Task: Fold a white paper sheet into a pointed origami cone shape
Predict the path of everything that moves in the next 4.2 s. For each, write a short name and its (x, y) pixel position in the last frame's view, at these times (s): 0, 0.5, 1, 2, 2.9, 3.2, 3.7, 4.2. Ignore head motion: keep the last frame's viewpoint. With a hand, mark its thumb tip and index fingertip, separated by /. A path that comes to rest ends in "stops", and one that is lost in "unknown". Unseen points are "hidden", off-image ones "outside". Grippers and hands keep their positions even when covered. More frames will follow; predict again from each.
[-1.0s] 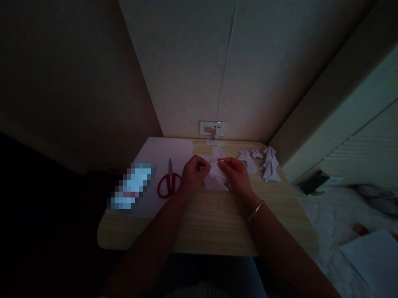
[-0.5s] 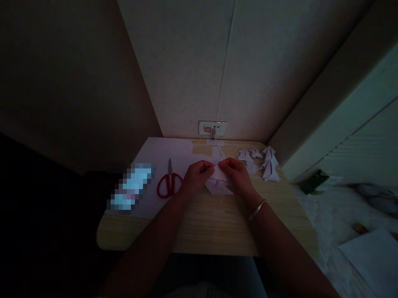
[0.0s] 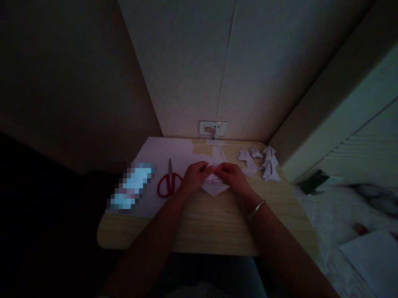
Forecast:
folded white origami paper: (215, 180) (211, 177) (211, 174) (209, 159) stops
left hand: (214, 167)/(210, 171) (208, 163)/(206, 168) (212, 163)/(208, 163) (212, 162)/(206, 153) (202, 157)/(202, 160) (208, 160)/(204, 155) stops
right hand: (213, 169)/(218, 174) (218, 170)/(217, 171) (220, 164)/(219, 161) (222, 161)/(220, 159) (214, 165)/(215, 166) (214, 165)/(216, 164) (213, 173)/(207, 168) (215, 171)/(206, 166)

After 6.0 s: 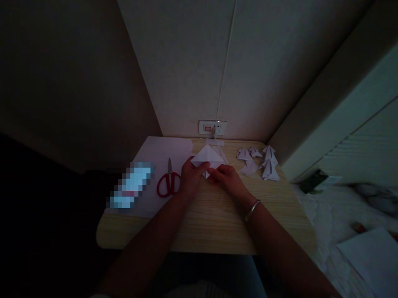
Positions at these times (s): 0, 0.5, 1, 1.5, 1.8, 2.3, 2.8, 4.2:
folded white origami paper: (208, 159) (208, 158) (205, 160) (213, 169) (210, 168) (208, 170) (210, 178) (213, 178)
right hand: (208, 169)/(210, 177) (206, 171)/(206, 182) (207, 173)/(214, 183) (218, 163)/(221, 168) (219, 162)/(220, 158) (219, 167)/(213, 164) (214, 173)/(212, 170) (218, 163)/(219, 166)

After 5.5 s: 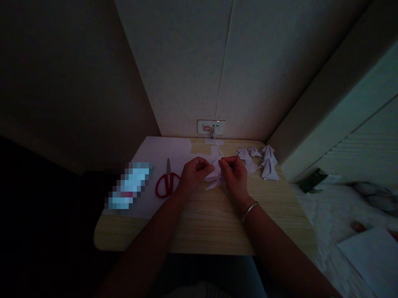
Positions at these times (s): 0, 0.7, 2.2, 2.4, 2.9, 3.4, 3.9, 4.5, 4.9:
folded white origami paper: (214, 174) (214, 174) (207, 179) (207, 180) (207, 181) (208, 181) (211, 176) stops
left hand: (215, 167)/(208, 167) (215, 168)/(212, 163) (209, 164)/(207, 166) (210, 164)/(207, 167) (210, 164)/(207, 169) (211, 166)/(208, 170) (207, 160)/(212, 166) (212, 167)/(209, 170) (212, 165)/(212, 168)
right hand: (222, 161)/(223, 162) (221, 162)/(222, 163) (210, 170)/(213, 176) (209, 172)/(210, 178) (208, 176)/(210, 181) (208, 177)/(210, 179) (213, 169)/(217, 173) (215, 167)/(218, 168) (215, 165)/(215, 165)

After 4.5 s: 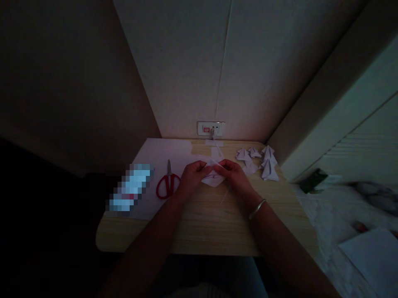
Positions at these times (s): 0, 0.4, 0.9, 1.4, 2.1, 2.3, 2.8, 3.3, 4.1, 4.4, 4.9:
folded white origami paper: (213, 175) (214, 176) (219, 175) (214, 174) (206, 162) (206, 161) (205, 162) (207, 162) (204, 161) (203, 160) (200, 161)
left hand: (213, 168)/(210, 171) (212, 166)/(213, 169) (199, 155)/(214, 164) (218, 170)/(218, 167) (207, 159)/(205, 157) (206, 159)/(206, 157) (206, 159)/(207, 157) (211, 165)/(210, 160) (208, 163)/(203, 161) stops
right hand: (215, 168)/(218, 169) (215, 166)/(215, 166) (223, 159)/(223, 161) (222, 159)/(218, 160) (213, 168)/(214, 165) (211, 174)/(206, 170) (214, 175)/(208, 173) (214, 178)/(208, 178) (208, 168)/(210, 178) (206, 170)/(207, 180) (200, 178)/(205, 182)

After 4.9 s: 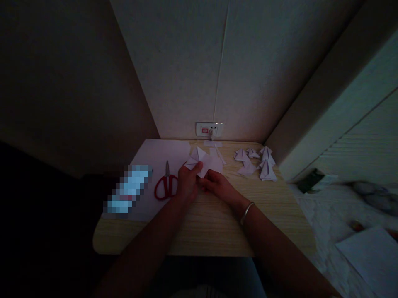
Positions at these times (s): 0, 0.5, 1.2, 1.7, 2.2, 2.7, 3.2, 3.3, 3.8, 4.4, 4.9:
folded white origami paper: (198, 161) (210, 168) (212, 170) (209, 173) (207, 181) stops
left hand: (204, 162)/(202, 162) (207, 168)/(205, 164) (209, 167)/(207, 163) (205, 163)/(205, 163) (209, 167)/(209, 164) (211, 168)/(210, 166) (211, 166)/(209, 166) (210, 166)/(208, 166) stops
right hand: (198, 179)/(203, 183) (217, 165)/(218, 161) (219, 162)/(222, 159) (221, 167)/(212, 163) (213, 176)/(210, 173) (214, 168)/(217, 172) (213, 168)/(215, 172) (212, 169)/(214, 173) (208, 170)/(212, 176) (206, 174)/(209, 180) (204, 178)/(206, 182)

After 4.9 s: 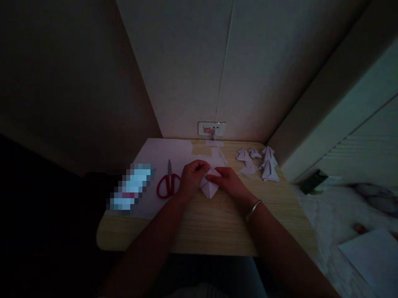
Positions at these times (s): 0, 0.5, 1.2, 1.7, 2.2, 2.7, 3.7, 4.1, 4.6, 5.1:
folded white origami paper: (210, 183) (209, 163) (213, 157) (213, 156) (216, 156) (218, 155) (218, 156) (219, 156) (218, 157) (214, 158)
left hand: (209, 166)/(209, 168) (202, 157)/(202, 152) (212, 167)/(206, 158) (208, 163)/(203, 163) (208, 163)/(200, 162) (208, 162)/(201, 162) (208, 162)/(204, 162) (209, 163)/(205, 159) (210, 164)/(206, 161) (210, 163)/(207, 165)
right hand: (206, 177)/(208, 181) (217, 168)/(212, 167) (215, 166)/(214, 166) (217, 163)/(221, 166) (219, 161)/(222, 165) (221, 159)/(222, 164) (222, 159)/(224, 165) (222, 160)/(226, 162) (224, 159)/(234, 155) (224, 159)/(234, 150)

